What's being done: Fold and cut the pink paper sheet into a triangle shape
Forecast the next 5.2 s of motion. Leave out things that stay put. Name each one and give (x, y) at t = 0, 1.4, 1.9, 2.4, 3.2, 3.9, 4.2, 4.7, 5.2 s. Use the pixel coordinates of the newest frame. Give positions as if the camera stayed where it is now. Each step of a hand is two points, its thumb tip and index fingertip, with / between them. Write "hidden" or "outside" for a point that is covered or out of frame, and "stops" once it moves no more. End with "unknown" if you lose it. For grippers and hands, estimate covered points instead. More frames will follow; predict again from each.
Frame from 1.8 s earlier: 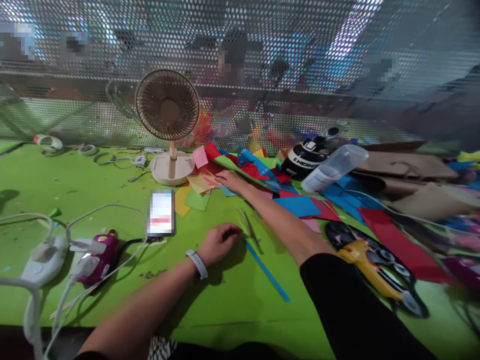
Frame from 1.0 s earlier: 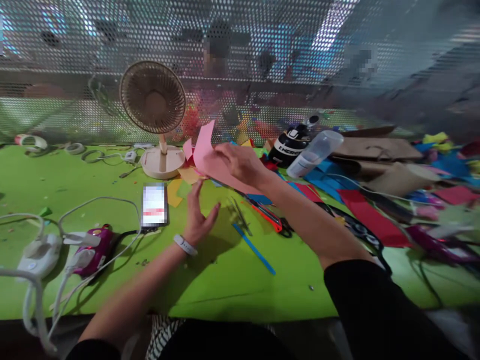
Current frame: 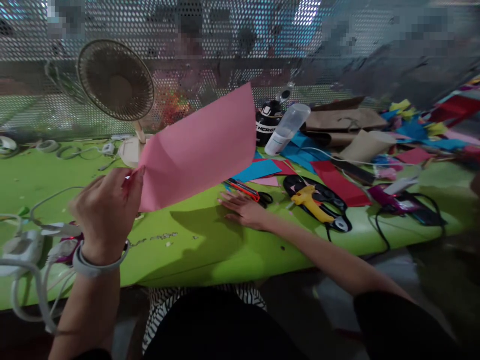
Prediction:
pink paper sheet: (199, 150) (204, 208) (204, 202) (203, 197) stops
narrow blue paper strip: (229, 188) (251, 193) stops
left hand: (143, 175)/(133, 179) (214, 249)/(208, 239) (200, 208)/(193, 214) (206, 219)/(207, 204) (210, 237)/(209, 212) stops
right hand: (225, 217)/(217, 202) (238, 227)/(235, 228) (226, 245)/(217, 215) (225, 247)/(217, 217) unknown

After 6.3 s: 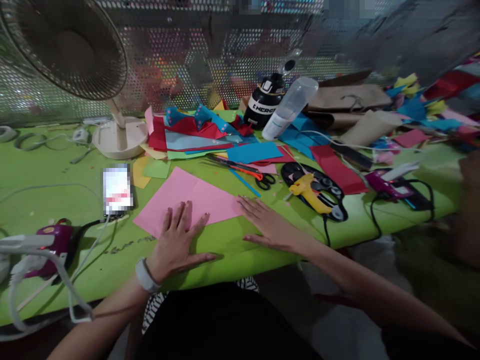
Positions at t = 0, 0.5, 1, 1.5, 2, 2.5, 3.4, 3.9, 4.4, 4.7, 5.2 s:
pink paper sheet: (191, 199) (190, 203) (190, 205) (185, 204) (191, 205) (189, 208) (203, 192) (215, 196) (261, 262) (225, 245) (210, 217)
left hand: (212, 257)/(209, 215) (263, 249)/(236, 206) (206, 278)/(180, 225) (201, 280)/(175, 227) (198, 279)/(174, 228) (185, 284)/(159, 236) (184, 247)/(166, 213) (187, 200)/(179, 190) (219, 235)/(226, 226) (207, 213)/(197, 207) (197, 281)/(203, 224)
right hand: (242, 239)/(235, 203) (247, 237)/(242, 205) (248, 238)/(242, 205) (179, 239)/(203, 237) (233, 219)/(255, 220) (251, 206)/(274, 212) (204, 172)/(208, 172) (234, 175)/(234, 172) unknown

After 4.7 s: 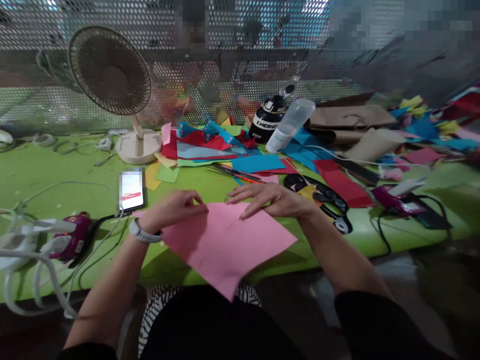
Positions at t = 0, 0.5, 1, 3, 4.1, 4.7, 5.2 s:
pink paper sheet: (225, 240) (214, 219) (212, 217) (229, 221) (198, 204) stops
left hand: (210, 211)/(202, 206) (198, 275)/(206, 223) (178, 233)/(199, 222) (195, 218)/(216, 210) (176, 216)/(170, 224) (207, 245)/(198, 211) (213, 251)/(203, 214)
right hand: (256, 216)/(244, 221) (247, 214)/(233, 212) (245, 225)/(232, 221) (231, 236)/(229, 220) (215, 201)/(223, 205) (210, 200)/(217, 202) (211, 196)/(213, 190)

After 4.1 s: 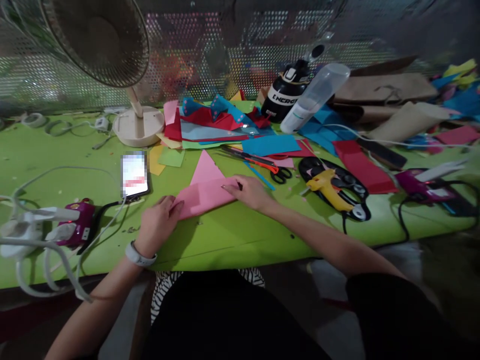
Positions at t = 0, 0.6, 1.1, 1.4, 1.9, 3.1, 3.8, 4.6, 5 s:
left hand: (181, 204)/(175, 211) (215, 232)/(205, 198) (221, 238)/(210, 201) (221, 238)/(213, 202) (219, 236)/(210, 204) (223, 243)/(212, 209) (226, 249)/(214, 214) (228, 252)/(205, 212) (207, 260)/(189, 216)
right hand: (222, 186)/(230, 190) (216, 186)/(223, 187) (217, 182)/(219, 174) (218, 186)/(216, 171) (216, 239)/(208, 204) (216, 240)/(208, 206) (216, 239)/(209, 208) (218, 237)/(212, 203) (232, 224)/(227, 194)

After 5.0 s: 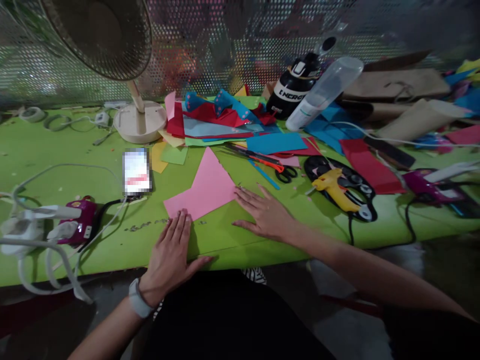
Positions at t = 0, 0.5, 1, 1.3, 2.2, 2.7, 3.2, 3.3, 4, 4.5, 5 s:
orange utility knife: (265, 161) (265, 161) (265, 161) (265, 161) (265, 161) (265, 161) (265, 161) (265, 161) (258, 154) (259, 151) (253, 176)
left hand: (211, 259)/(193, 214) (206, 264)/(188, 217) (206, 267)/(189, 217) (196, 266)/(190, 218) (219, 204)/(215, 212) (226, 206)/(208, 218) (204, 219)/(186, 230) (196, 225)/(176, 235) (235, 218)/(224, 186) (235, 220)/(227, 188) (228, 223)/(227, 192)
right hand: (236, 223)/(231, 193) (192, 221)/(211, 223) (231, 205)/(249, 199) (239, 190)/(254, 190) (221, 208)/(225, 200) (220, 207)/(224, 197) (219, 207)/(226, 198) (219, 207)/(226, 198) (255, 157)/(258, 151) (260, 156)/(260, 149) (257, 179)/(254, 173)

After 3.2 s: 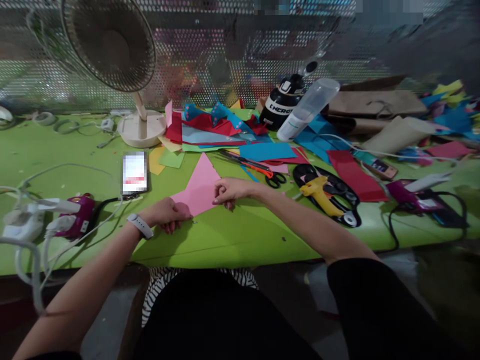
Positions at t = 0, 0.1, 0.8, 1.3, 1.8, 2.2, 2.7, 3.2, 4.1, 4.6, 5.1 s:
orange utility knife: (255, 167) (255, 167) (250, 161) (251, 158) (244, 180) (250, 184) (251, 194) (251, 199) (248, 199) (239, 200) (233, 203)
left hand: (196, 219)/(178, 228) (187, 224)/(168, 233) (225, 219)/(216, 189) (225, 221)/(220, 191) (219, 224)/(219, 194) (215, 221)/(217, 194) (205, 204)/(209, 185) (205, 204)/(212, 183) (211, 201)/(215, 181) (197, 202)/(205, 188) (198, 203)/(205, 189)
right hand: (210, 208)/(218, 200) (211, 208)/(218, 200) (248, 164)/(250, 159) (252, 163)/(252, 157) (248, 184)/(246, 179) (252, 187)/(249, 182) (253, 198)/(246, 192) (257, 202)/(248, 195) (254, 203)/(246, 196) (246, 204)/(237, 197) (241, 207)/(231, 200)

